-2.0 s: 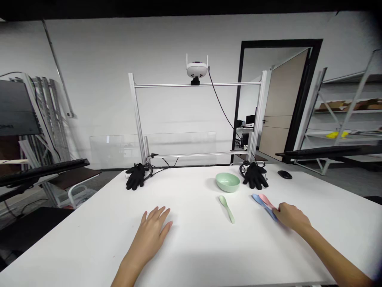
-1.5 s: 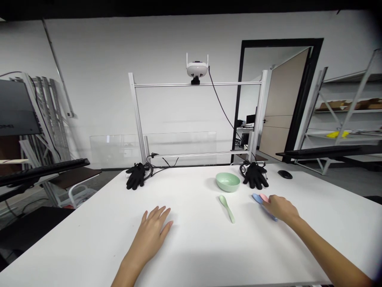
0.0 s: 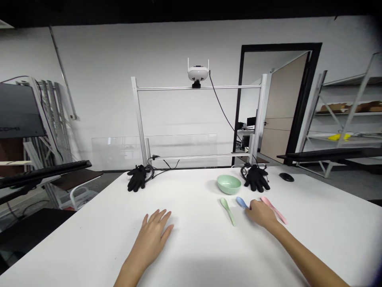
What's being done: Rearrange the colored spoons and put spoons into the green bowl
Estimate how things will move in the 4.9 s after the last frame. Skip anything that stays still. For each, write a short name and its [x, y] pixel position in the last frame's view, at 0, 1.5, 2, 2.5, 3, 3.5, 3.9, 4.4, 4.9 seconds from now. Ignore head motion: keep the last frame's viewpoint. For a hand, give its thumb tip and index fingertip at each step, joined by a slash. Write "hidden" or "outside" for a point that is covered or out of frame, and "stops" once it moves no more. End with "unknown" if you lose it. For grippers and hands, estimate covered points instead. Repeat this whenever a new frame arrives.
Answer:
right hand: [250, 209]/[252, 214] [240, 216]/[238, 205] [239, 218]/[238, 207] [240, 219]/[238, 208] [244, 211]/[243, 203] [265, 199]/[270, 205] [273, 209]/[279, 216] [276, 210]/[278, 215] [270, 202]/[274, 212]

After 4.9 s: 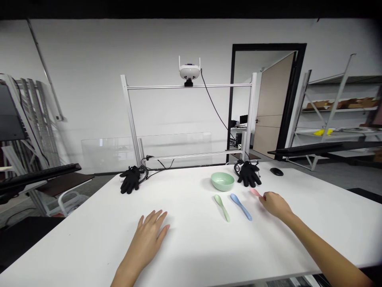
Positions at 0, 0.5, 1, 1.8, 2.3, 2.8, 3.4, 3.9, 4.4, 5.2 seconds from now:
pink plastic spoon: [261, 198] [235, 179] [225, 180] stops
right hand: [261, 197]/[265, 205] [236, 179]/[240, 185] [221, 177]/[229, 180] [221, 184]/[228, 180] [222, 184]/[228, 179] [225, 177]/[229, 178] [232, 195]/[232, 192] [234, 205]/[234, 200] [231, 197]/[231, 194] [223, 182]/[228, 180]

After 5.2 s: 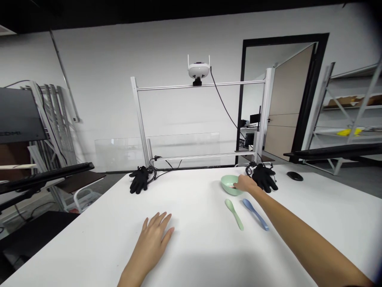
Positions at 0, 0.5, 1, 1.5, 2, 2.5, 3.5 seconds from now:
pink plastic spoon: [236, 186] [237, 185] [255, 192] [263, 209] [262, 210] stops
right hand: [234, 186]/[239, 183] [234, 183]/[242, 183] [260, 197]/[262, 203] [268, 212]/[271, 220] [266, 213]/[269, 220] [264, 211]/[269, 219] [259, 214]/[260, 216]

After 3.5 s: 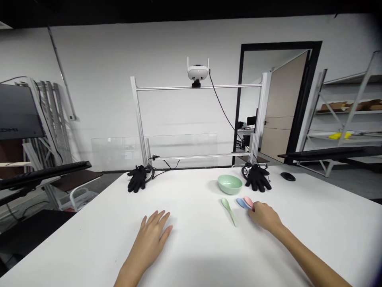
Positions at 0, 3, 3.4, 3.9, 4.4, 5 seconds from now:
blue plastic spoon: [247, 208] hidden [233, 187] stops

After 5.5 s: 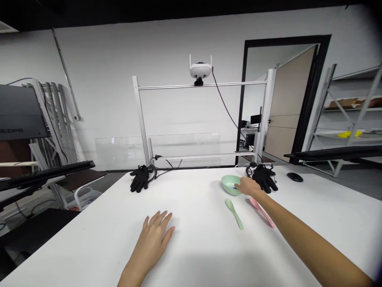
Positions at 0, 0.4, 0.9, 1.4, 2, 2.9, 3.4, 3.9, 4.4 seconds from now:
blue plastic spoon: [236, 187] [237, 187] [246, 183] [270, 197] [275, 209] stops
right hand: [236, 185]/[241, 184] [236, 188]/[240, 185] [250, 185]/[253, 189] [277, 202]/[280, 210] [281, 213]/[285, 218] [281, 215]/[285, 219] [281, 215]/[285, 220] [262, 202]/[267, 206] [242, 208]/[243, 203]

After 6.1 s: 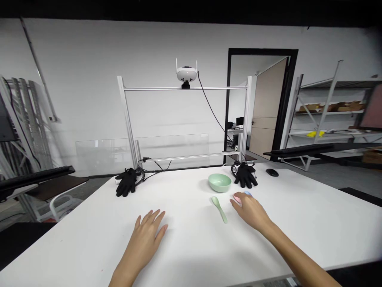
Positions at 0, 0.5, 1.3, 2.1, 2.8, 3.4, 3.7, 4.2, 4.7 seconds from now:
pink plastic spoon: [242, 205] [242, 204] [237, 190] [224, 184] stops
right hand: [233, 200]/[234, 199] [239, 198]/[246, 204] [241, 193]/[244, 199] [220, 181]/[228, 183] [221, 186]/[228, 181] [228, 184]/[232, 185] [231, 194]/[233, 190] [230, 201]/[232, 197] [230, 203]/[231, 198]

